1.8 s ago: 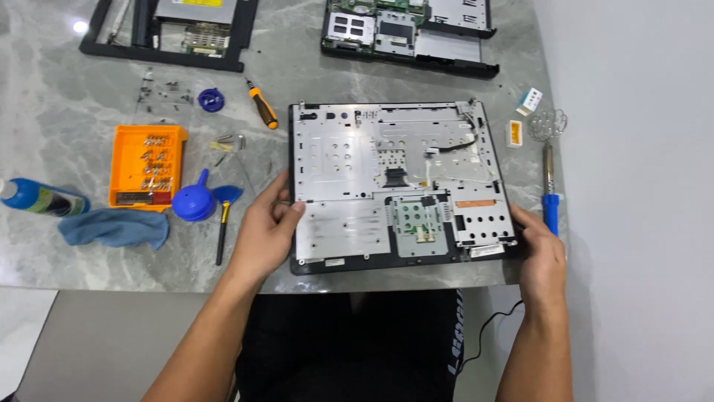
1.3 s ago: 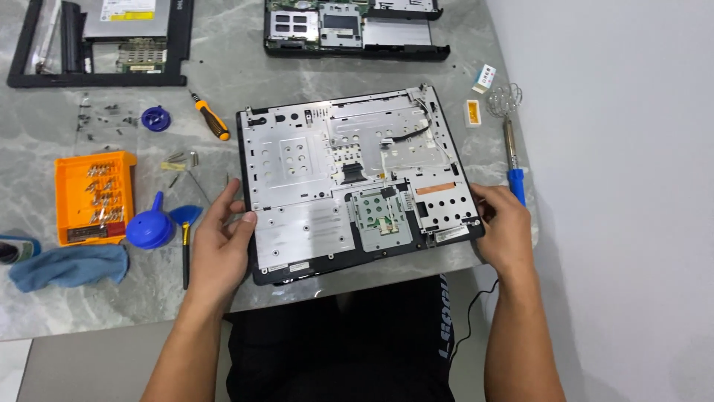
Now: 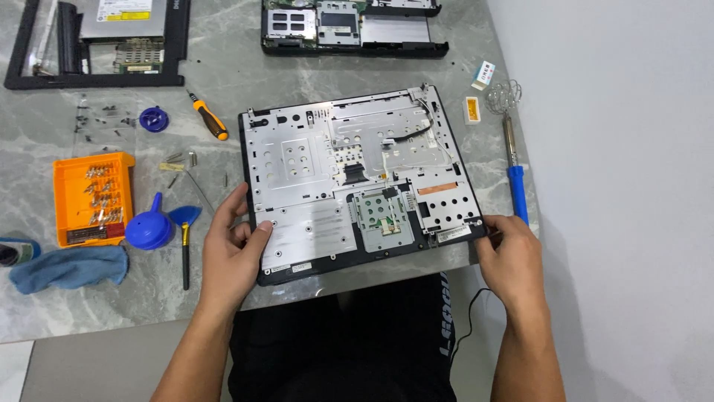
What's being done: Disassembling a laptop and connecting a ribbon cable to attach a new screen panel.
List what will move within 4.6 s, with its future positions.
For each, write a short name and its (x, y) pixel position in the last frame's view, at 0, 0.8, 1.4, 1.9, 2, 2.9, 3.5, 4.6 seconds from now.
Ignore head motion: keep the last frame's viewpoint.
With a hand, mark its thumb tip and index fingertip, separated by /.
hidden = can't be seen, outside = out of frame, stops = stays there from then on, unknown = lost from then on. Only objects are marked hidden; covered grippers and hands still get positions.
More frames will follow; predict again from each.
left hand: (265, 227)/(239, 189) (265, 238)/(245, 199) (269, 229)/(244, 190) (245, 244)/(223, 201) (224, 251)/(209, 219) (203, 262)/(200, 235) (224, 241)/(213, 241) (226, 247)/(207, 245)
right hand: (479, 238)/(480, 218) (471, 241)/(484, 237) (467, 236)/(482, 226) (469, 236)/(488, 233) (470, 238)/(489, 233) (500, 233)/(507, 212) (502, 231)/(507, 216) (502, 233)/(503, 218)

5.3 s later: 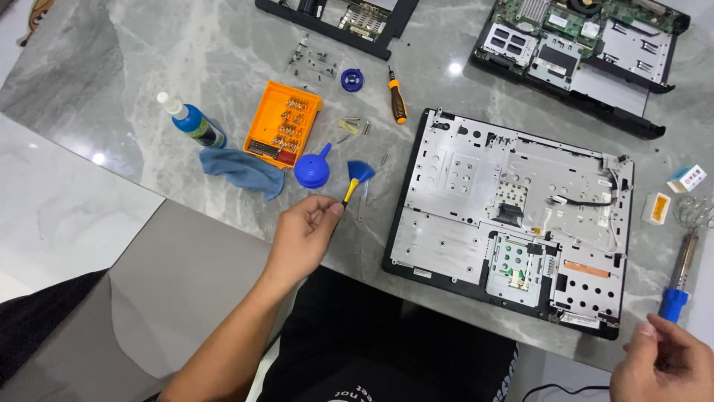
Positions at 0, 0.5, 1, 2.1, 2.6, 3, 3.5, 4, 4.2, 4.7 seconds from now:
laptop keyboard chassis with metal underside: (513, 220) (513, 220) (513, 220) (517, 215) (531, 220) (532, 234) (510, 241) (509, 258) (505, 265) (505, 267)
left hand: (339, 207)/(342, 216) (344, 209)/(333, 210) (404, 215)/(393, 176) (427, 184)/(422, 143) (405, 205)/(401, 162) (397, 226)/(393, 181) (413, 234)/(394, 180) (412, 261)/(398, 226) (409, 275)/(395, 238) (411, 277)/(399, 239)
right hand: (645, 326)/(651, 317) (647, 330)/(653, 319) (596, 300)/(638, 276) (611, 269)/(629, 271) (631, 279)/(658, 274) (633, 300)/(665, 291) (615, 278)/(643, 274) (639, 295)/(646, 294) (564, 253)/(562, 262) (560, 248)/(558, 260)

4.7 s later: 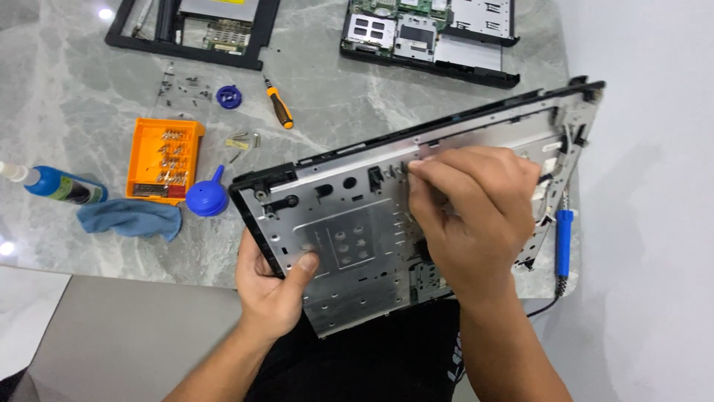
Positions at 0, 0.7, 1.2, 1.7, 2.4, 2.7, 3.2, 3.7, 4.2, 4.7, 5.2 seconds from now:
laptop keyboard chassis with metal underside: (404, 214) (386, 166) (429, 157) (438, 153) (444, 164) (432, 180) (433, 174) (463, 146) (395, 187) stops
black Dell lid cover with foil lining: hidden hidden hidden hidden hidden hidden hidden hidden (403, 158) (400, 182) (397, 181)
left hand: (311, 255)/(290, 221) (291, 190)/(281, 181) (313, 192)/(303, 183) (325, 210)/(301, 189) (350, 209)/(320, 153) (340, 226)/(333, 190) (349, 202)/(329, 192) (419, 141)/(402, 121) (352, 154)/(386, 153) (273, 211)/(320, 179) (306, 238)/(278, 196)
right hand: (416, 160)/(415, 170) (506, 246)/(497, 223) (503, 233)/(530, 207) (521, 222)/(542, 195) (569, 188)/(580, 132) (561, 174)/(561, 100) (563, 66)/(492, 52) unknown

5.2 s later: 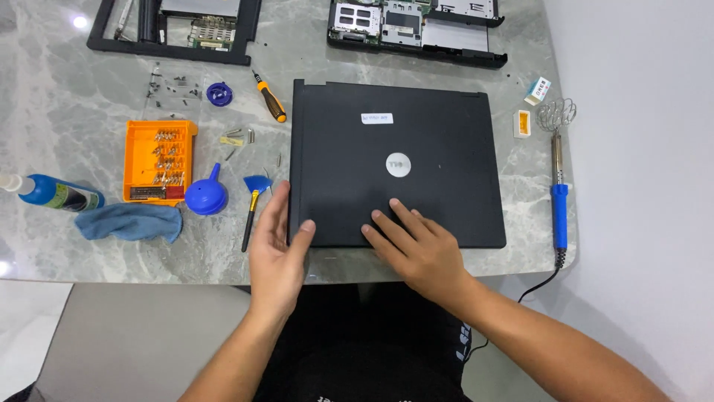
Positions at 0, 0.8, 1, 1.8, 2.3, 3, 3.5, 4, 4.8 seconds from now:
laptop keyboard chassis with metal underside: (397, 173) (410, 179) stops
black Dell lid cover with foil lining: (397, 164) (407, 169) (408, 170) (454, 99) (446, 23) (414, 6) (413, 18) (415, 32) (415, 32)
left hand: (312, 226)/(281, 187) (331, 254)/(312, 199) (336, 253)/(315, 205) (297, 88)/(301, 76) outside outside outside outside (338, 241)/(309, 189)
right hand: (373, 245)/(362, 229) (458, 245)/(500, 199) (456, 260)/(489, 208) (614, 113)/(650, 104) outside outside outside unknown

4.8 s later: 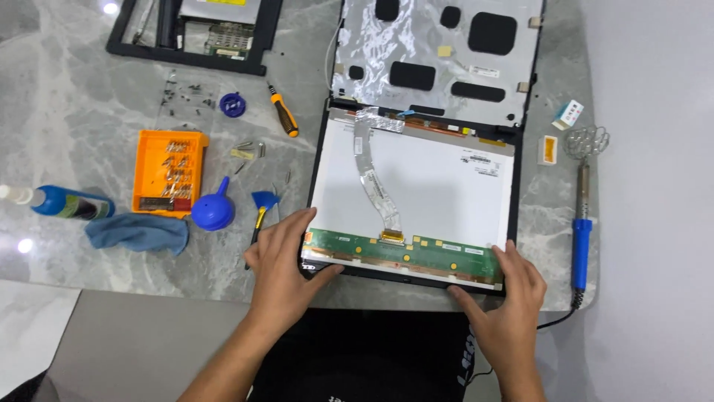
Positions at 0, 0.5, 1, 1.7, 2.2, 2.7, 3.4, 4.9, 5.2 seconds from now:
LCD screen panel: (409, 198) (416, 197) (419, 205) (449, 169) (439, 53) (432, 36) (404, 40) (408, 31) (411, 33)
left hand: (341, 267)/(314, 212) (342, 264)/(324, 232) (341, 266)/(320, 233) (307, 180)/(307, 163) (297, 1)/(298, 3) (315, 13)/outside (292, 11)/outside (284, 10)/outside (283, 10)/outside
right hand: (454, 290)/(493, 247) (476, 288)/(517, 257) (516, 274)/(521, 279) (628, 184)/(636, 191) (637, 49)/(660, 59) (619, 10)/(637, 10) (555, 70)/(560, 58) (490, 83)/(490, 80) (510, 79)/(514, 67)

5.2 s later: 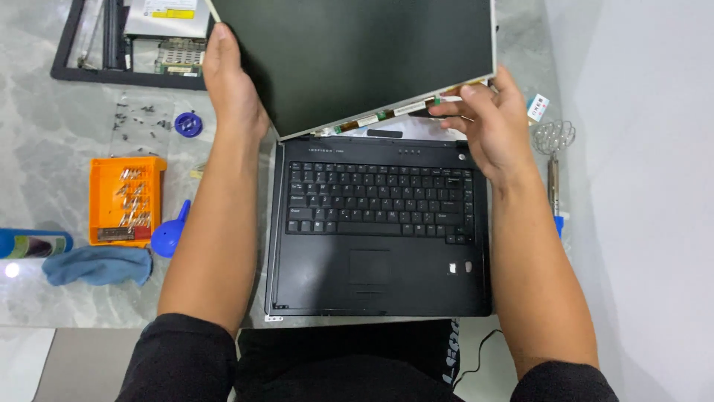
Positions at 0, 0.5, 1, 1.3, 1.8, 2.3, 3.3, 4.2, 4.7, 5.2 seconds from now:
LCD screen panel: (357, 47) (400, 91) (383, 216) (371, 233) (375, 226) (383, 225) stops
left hand: (221, 30)/(238, 17) (241, 120)/(254, 96) (277, 188)/(287, 154) (257, 165)/(274, 139) (276, 197)/(276, 151) (293, 193)/(282, 157) (344, 129)/(350, 110) (346, 151)/(348, 127) (342, 146)/(341, 133) (341, 145)/(338, 134)
right hand: (462, 90)/(466, 77) (535, 91)/(481, 101) (478, 154)/(457, 125) (471, 182)/(475, 146) (455, 174)/(471, 146) (446, 169)/(465, 147) (457, 135)/(455, 129) (378, 128)/(368, 116) (369, 122)/(367, 128) (369, 123)/(366, 127)

